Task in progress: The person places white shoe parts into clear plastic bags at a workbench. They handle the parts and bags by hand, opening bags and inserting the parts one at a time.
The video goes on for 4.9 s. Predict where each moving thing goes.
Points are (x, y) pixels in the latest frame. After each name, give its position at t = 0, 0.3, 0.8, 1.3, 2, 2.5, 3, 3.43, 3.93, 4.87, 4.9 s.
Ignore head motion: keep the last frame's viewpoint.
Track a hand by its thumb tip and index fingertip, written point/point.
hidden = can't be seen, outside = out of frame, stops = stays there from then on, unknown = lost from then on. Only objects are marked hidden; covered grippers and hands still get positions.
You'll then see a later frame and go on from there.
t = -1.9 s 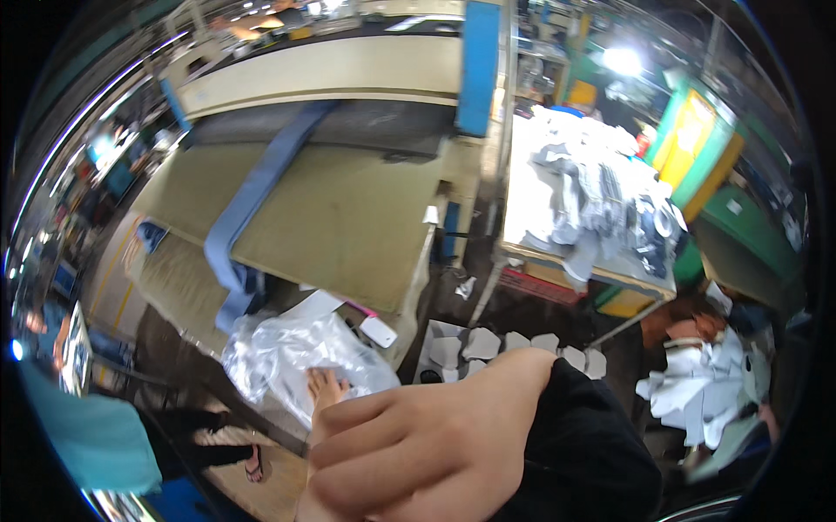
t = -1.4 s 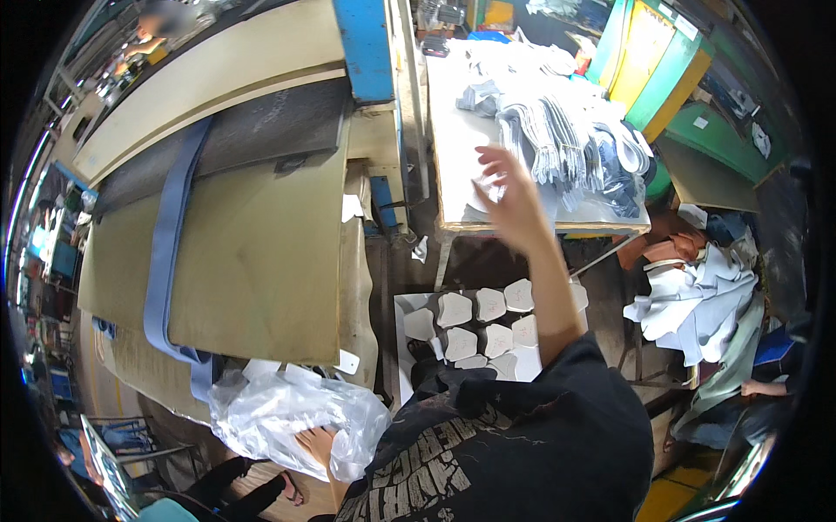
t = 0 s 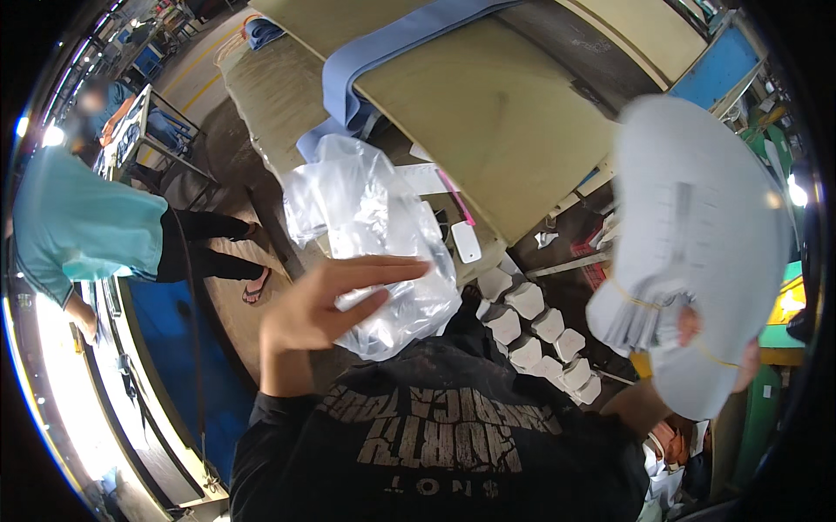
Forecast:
clear plastic bag: (385, 248) (385, 248) (385, 248) (385, 248) (385, 248) (319, 205) (325, 295) (352, 279) (351, 256) (369, 276) (370, 269)
banded bundle of white shoe uppers: (692, 248) (325, 291) (275, 342) (298, 339) (503, 266) (399, 298) (436, 271) (393, 292) (391, 261) (376, 263) (378, 257)
left hand: (387, 299)/(417, 266) (286, 334)/(314, 259) (284, 329)/(338, 294) (257, 307)/(284, 280) (397, 228)/(394, 179) (345, 156)/(351, 129) (365, 215)/(369, 169) (382, 210)/(384, 163) (395, 326)/(393, 292) (365, 283)/(351, 270) (364, 278)/(350, 264)
right hand: (754, 343)/(737, 299) (369, 397)/(384, 340) (315, 318)/(326, 264) (320, 344)/(340, 296) (544, 298)/(516, 267) (440, 280)/(420, 278) (463, 263)/(443, 264) (404, 260)/(392, 266) (428, 200)/(404, 217) (397, 243)/(431, 216) (400, 241)/(433, 215)

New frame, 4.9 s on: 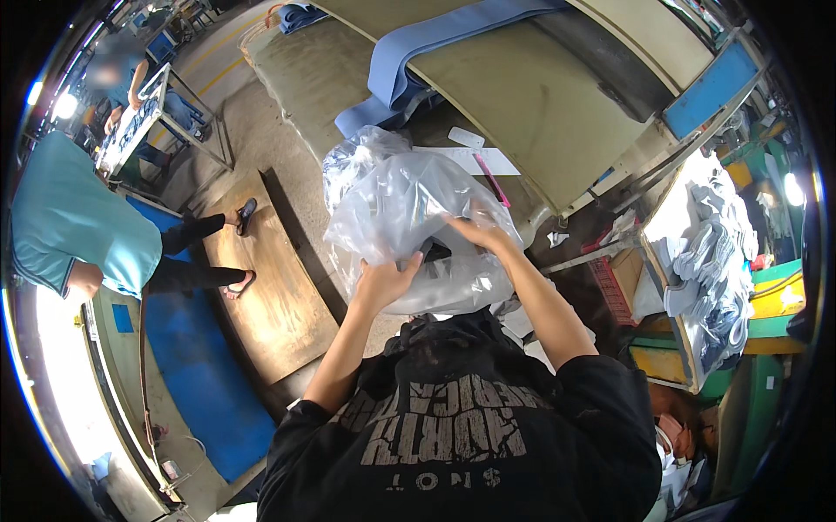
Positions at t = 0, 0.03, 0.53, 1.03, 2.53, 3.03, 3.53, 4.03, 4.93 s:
clear plastic bag: (425, 235) (426, 228) (435, 235) (463, 241) (455, 226) (459, 198) (398, 223) stops
banded bundle of white shoe uppers: (425, 228) (426, 221) (435, 229) (479, 234) (462, 222) (426, 235) stops
banded bundle of white shoe uppers: hidden hidden hidden hidden (761, 292) (718, 245) (451, 255) (427, 287) (371, 284)
left hand: (412, 248)/(395, 236) (410, 243)/(393, 230) (405, 256)/(407, 246) (426, 228)/(429, 199) (412, 220)/(417, 186) (414, 137)/(417, 138) (411, 256)/(396, 213) (341, 233)/(371, 226) (302, 240)/(342, 222)
right hand: (439, 214)/(469, 193) (442, 212)/(470, 192) (459, 207)/(477, 201) (566, 255)/(548, 260) (777, 297)/(782, 312) (764, 299)/(766, 263) (522, 243)/(494, 200) (424, 278)/(423, 243) (383, 328)/(384, 243)

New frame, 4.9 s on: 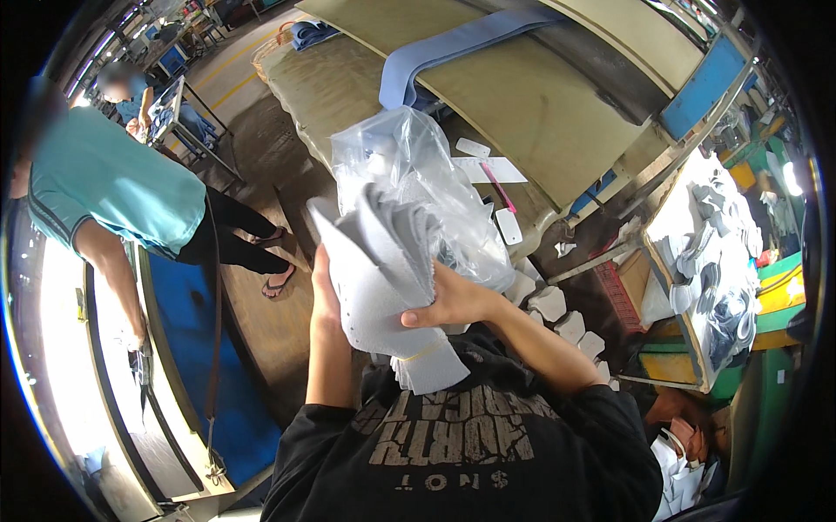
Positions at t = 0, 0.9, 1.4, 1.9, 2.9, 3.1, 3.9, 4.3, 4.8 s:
clear plastic bag: (425, 189) (425, 189) (425, 189) (425, 189) (408, 246) (420, 254) (430, 241) (452, 218) (447, 251)
banded bundle of white shoe uppers: (385, 281) (355, 304) (357, 290) (376, 264) (457, 241) (466, 205) (462, 232) (463, 239) (456, 240)
left hand: (320, 239)/(357, 224) (333, 268)/(361, 247) (348, 289)/(374, 273) (362, 216)/(348, 199) (460, 349)/(483, 336) (473, 356)/(497, 338) (405, 143)/(414, 147) (458, 100)/(469, 105) (448, 169)/(442, 146)
right hand: (398, 317)/(398, 242) (338, 277)/(338, 224) (398, 276)/(392, 277) (380, 285)/(382, 224) (472, 206)/(458, 221) (467, 187)/(487, 176) (463, 251)/(499, 201) (461, 257)/(494, 203) (462, 219)/(484, 197)

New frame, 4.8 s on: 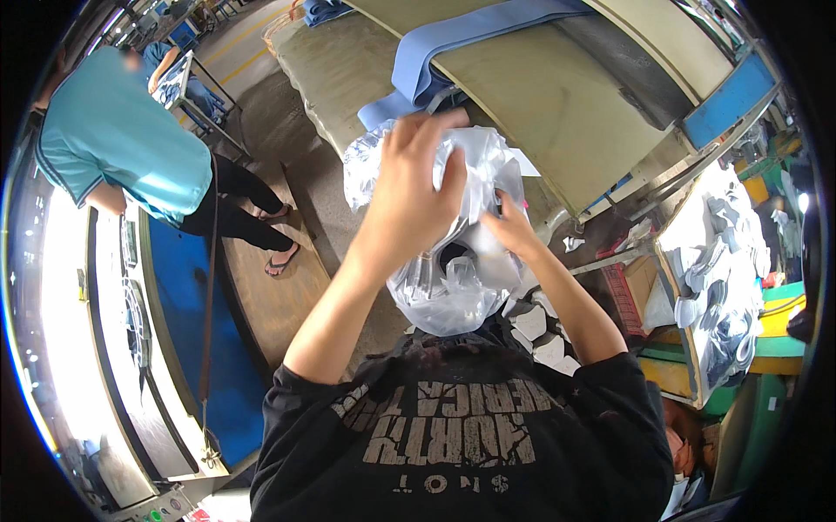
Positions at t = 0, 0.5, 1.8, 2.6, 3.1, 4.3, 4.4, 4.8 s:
clear plastic bag: (455, 248) (435, 233) (468, 232) (467, 252) (435, 222) (431, 222) (429, 223) (469, 223)
banded bundle of white shoe uppers: (464, 235) (443, 221) (463, 241) (463, 241) (463, 241) (453, 233) stops
banded bundle of white shoe uppers: hidden hidden hidden hidden hidden (709, 275) (722, 277) (754, 307)
left hand: (461, 167)/(456, 140) (417, 243)/(375, 210) (442, 172)/(422, 111) (448, 242)/(487, 198) (440, 173)/(428, 138) (458, 203)/(468, 179) (459, 201)/(468, 183) (517, 214)/(519, 209)
right hand: (472, 213)/(496, 191) (492, 204)/(488, 215) (525, 251)/(544, 258) (517, 325)/(508, 321) (722, 359)/(727, 342) (718, 267)/(719, 268) (735, 279)/(732, 278) (771, 321)/(767, 310)

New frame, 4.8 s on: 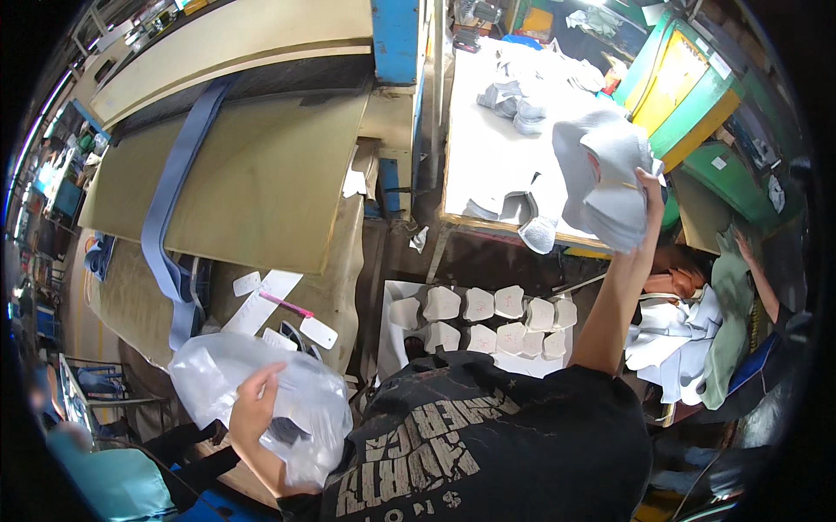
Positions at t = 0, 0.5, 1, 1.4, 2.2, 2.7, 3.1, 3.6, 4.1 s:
clear plastic bag: (268, 402) (165, 480) (165, 480) (165, 480) (165, 480) (165, 480) (242, 457) (220, 474) (219, 419)
banded bundle of white shoe uppers: (604, 176) (359, 343) (262, 449) (259, 460) (259, 447) (308, 399) (322, 392) (274, 437) (259, 418)
left hand: (276, 379)/(280, 364) (268, 385)/(277, 321) (226, 456)/(230, 418) (215, 463)/(220, 440) (203, 472)/(230, 430) (242, 418)/(228, 406) (227, 421)/(221, 398) (148, 386)/(147, 376) (229, 421)/(220, 395)
right hand: (641, 170)/(626, 157) (428, 416)/(394, 347) (320, 502)/(286, 452) (291, 484)/(272, 422) (319, 467)/(284, 415) (348, 389)/(307, 375) (356, 371)/(303, 377) (261, 406)/(262, 408) (216, 396)/(229, 387)

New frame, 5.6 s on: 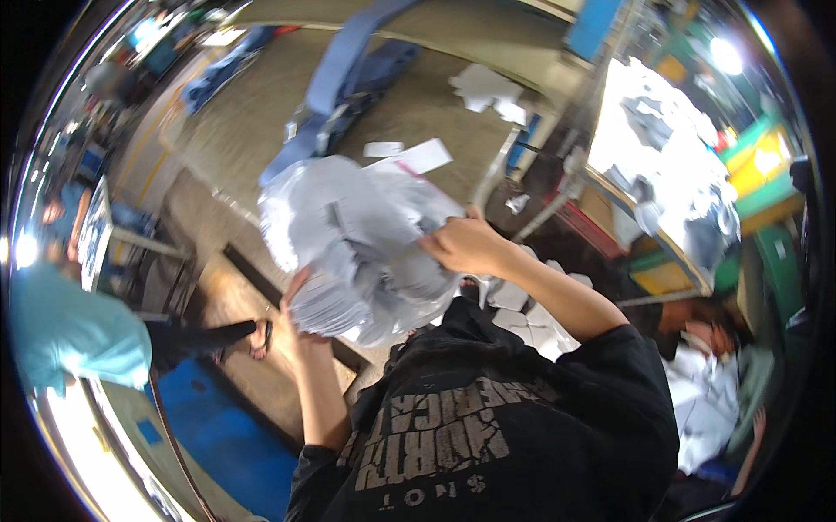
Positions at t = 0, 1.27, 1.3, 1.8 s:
clear plastic bag: (385, 254) (385, 276) (384, 278) (381, 284)
left hand: (298, 274)/(307, 266) (304, 262)/(309, 248) (305, 262)/(310, 247) (340, 291)/(312, 265)
right hand: (435, 257)/(440, 250) (471, 349)/(462, 348) (466, 356)/(458, 355) (430, 285)/(436, 246)

